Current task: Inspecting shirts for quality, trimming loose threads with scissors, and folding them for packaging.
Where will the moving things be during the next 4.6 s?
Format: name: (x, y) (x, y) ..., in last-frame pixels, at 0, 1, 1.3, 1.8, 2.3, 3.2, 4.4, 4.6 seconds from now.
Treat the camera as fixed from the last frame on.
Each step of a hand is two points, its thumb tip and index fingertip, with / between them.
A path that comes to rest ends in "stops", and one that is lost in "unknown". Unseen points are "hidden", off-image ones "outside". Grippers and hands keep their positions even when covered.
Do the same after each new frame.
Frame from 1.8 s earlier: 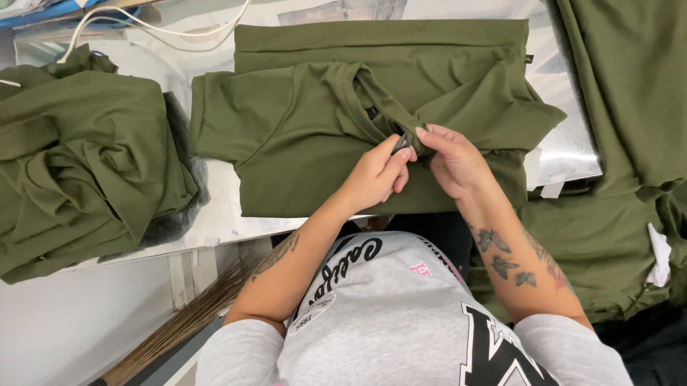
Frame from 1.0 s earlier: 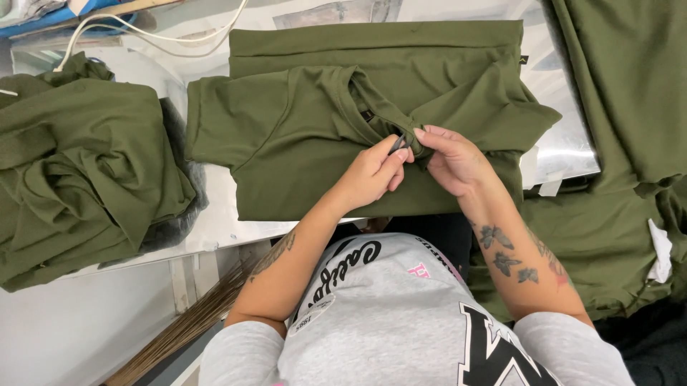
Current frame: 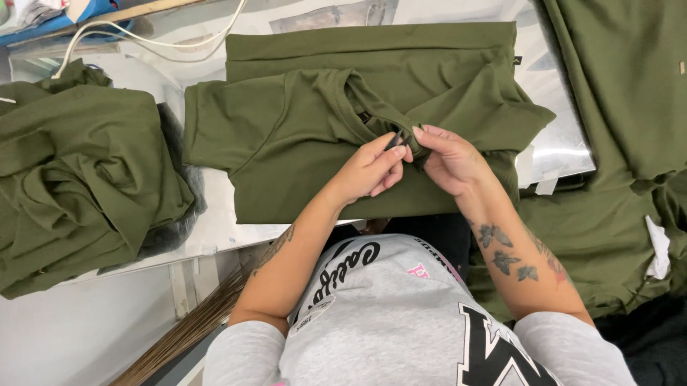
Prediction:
small thread snips: (393, 143) (388, 140) (378, 147) (379, 138) (396, 142) (394, 138) (369, 136) (386, 165)
left hand: (400, 149)/(409, 159) (384, 143)/(388, 142) (385, 146)/(386, 144) (390, 140)/(392, 128) (399, 150)/(401, 131) (393, 143)/(398, 127) (385, 142)/(385, 141) (403, 161)/(399, 166)
right hand: (414, 132)/(411, 134) (392, 138)/(396, 137) (396, 138)/(397, 137) (408, 131)/(407, 134) (414, 132)/(411, 137) (414, 132)/(410, 137) (404, 136)/(403, 137) (404, 133)/(403, 136)

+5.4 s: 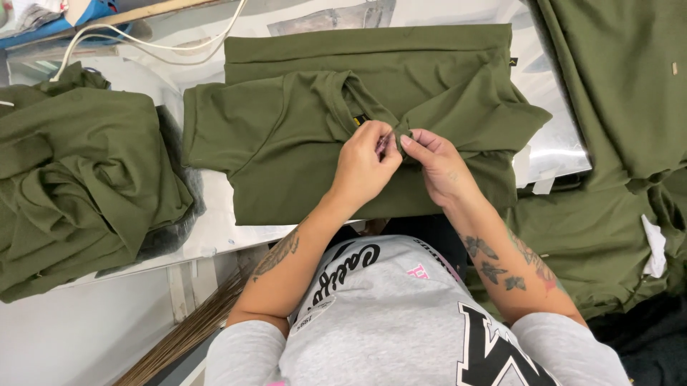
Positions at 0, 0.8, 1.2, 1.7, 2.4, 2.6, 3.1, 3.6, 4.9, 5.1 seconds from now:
small thread snips: (382, 145) (390, 146) (389, 142) (391, 144) (387, 157) (391, 154) (379, 146) (394, 146) (367, 153) (373, 145)
left hand: (389, 144)/(389, 143) (394, 154)/(394, 134) (389, 148)/(392, 131) (390, 150)/(394, 133) (385, 150)/(389, 147) (390, 150)/(389, 150) (392, 151)/(387, 132) (392, 153)/(393, 139) (382, 150)/(385, 138) (378, 141)/(385, 125)
right hand: (399, 137)/(399, 139) (407, 136)/(406, 140) (405, 136)/(404, 142) (404, 135)/(403, 141) (393, 143)/(398, 144) (392, 144)/(395, 145) (402, 133)/(401, 137) (405, 136)/(404, 142) (399, 136)/(396, 138) (393, 149)/(392, 147)

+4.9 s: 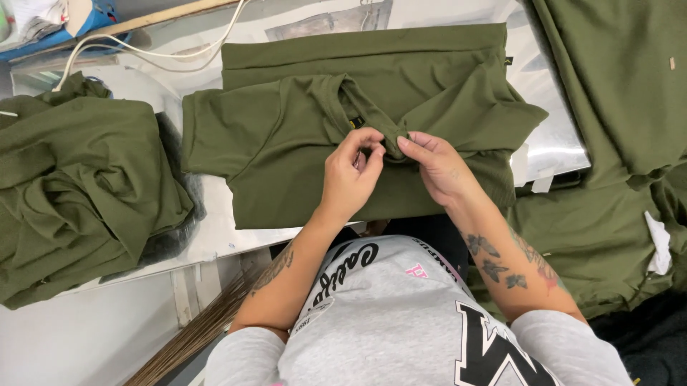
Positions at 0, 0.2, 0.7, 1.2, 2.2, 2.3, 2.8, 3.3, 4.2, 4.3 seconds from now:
olive green t-shirt: (360, 129) (359, 129) (359, 129) (359, 129) (359, 129) (357, 130) (352, 133) (376, 108) (374, 117) (374, 117)
small thread snips: (363, 155) (369, 147) (357, 149) (365, 159) (381, 161) (375, 162) (363, 143) (309, 72) (305, 68) (310, 64)
left hand: (378, 152)/(380, 141) (374, 143)/(381, 128) (382, 152)/(382, 147) (381, 153)/(383, 149) (381, 156)/(383, 152) (381, 157)/(383, 154) (380, 145)/(382, 113) (326, 68)/(326, 71) (325, 64)/(323, 67) (329, 61)/(327, 63)
right hand: (394, 138)/(391, 141) (389, 152)/(388, 149) (399, 144)/(393, 141) (394, 145)/(397, 144) (392, 146)/(395, 148) (394, 144)/(395, 147) (386, 144)/(393, 126) (355, 112)/(356, 87) unknown

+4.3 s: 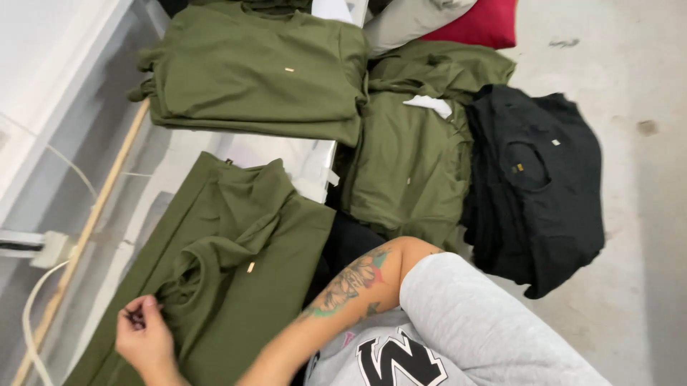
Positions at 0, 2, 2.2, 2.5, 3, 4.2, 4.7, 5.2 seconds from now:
olive green t-shirt: (209, 279) (209, 279) (195, 315) (202, 316) (206, 312) (211, 298) (205, 305) (197, 310)
small thread snips: (135, 318) (31, 381) hidden hidden hidden (158, 345) (213, 319) (215, 325)
left hand: (145, 300)/(146, 301) (63, 343)/(54, 341) unknown

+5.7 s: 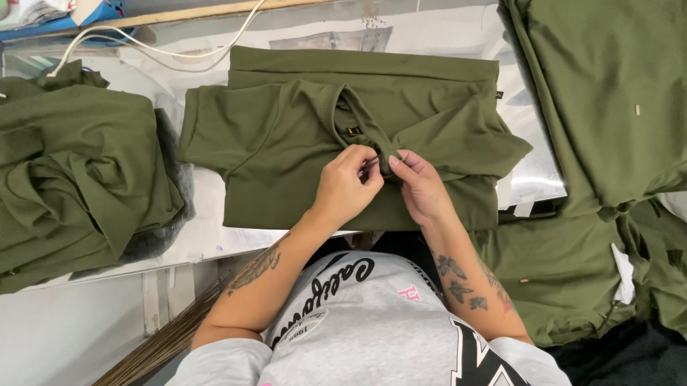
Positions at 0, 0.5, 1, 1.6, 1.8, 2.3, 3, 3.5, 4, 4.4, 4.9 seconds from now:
small thread snips: (366, 169) (380, 174) (372, 172) (348, 160) (368, 163) (379, 168) (273, 74) (264, 83) (263, 88) (263, 86) (295, 107)
left hand: (373, 166)/(375, 165) (376, 166)/(381, 166) (376, 167)/(381, 164) (371, 170)/(372, 166) (376, 175)/(376, 154) (376, 174)/(378, 164) (303, 80)/(306, 72) (295, 85)/(295, 70) (295, 87)/(296, 76) (296, 91)/(299, 79) (313, 95)/(310, 73)
right hand: (387, 157)/(385, 158) (387, 160)/(389, 161) (390, 158)/(389, 160) (393, 156)/(392, 160) (393, 155)/(390, 157) (394, 157)/(390, 159) (424, 103)/(432, 98) (425, 97)/(418, 102) (428, 99)/(415, 95) (425, 103)/(411, 100) (409, 116)/(406, 120)

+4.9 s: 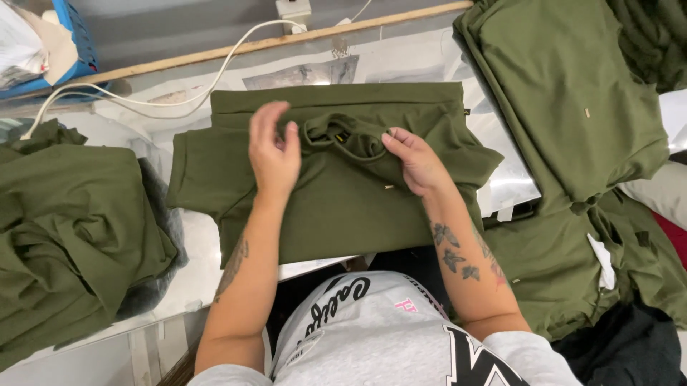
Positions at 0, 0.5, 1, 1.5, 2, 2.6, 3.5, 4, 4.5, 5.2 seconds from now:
olive green t-shirt: (341, 169) (342, 169) (349, 167) (360, 161) stops
small thread snips: (279, 139) (341, 161) (349, 174) (347, 170) (336, 157) (352, 165) (361, 158) (364, 159) (367, 160) (348, 169)
left hand: (295, 126)/(290, 107) (359, 155)/(360, 154) (363, 162)/(367, 159) (362, 161)/(363, 159) (354, 163)/(355, 161) (359, 159)/(362, 155) (363, 165)/(360, 154) (365, 165)/(363, 154) (366, 166)/(363, 154) (362, 159)/(363, 155)
right hand: (386, 136)/(384, 139) (373, 149)/(374, 153) (372, 151)/(372, 152) (369, 151)/(370, 154) (368, 151)/(368, 153) (369, 152)/(368, 155) stops

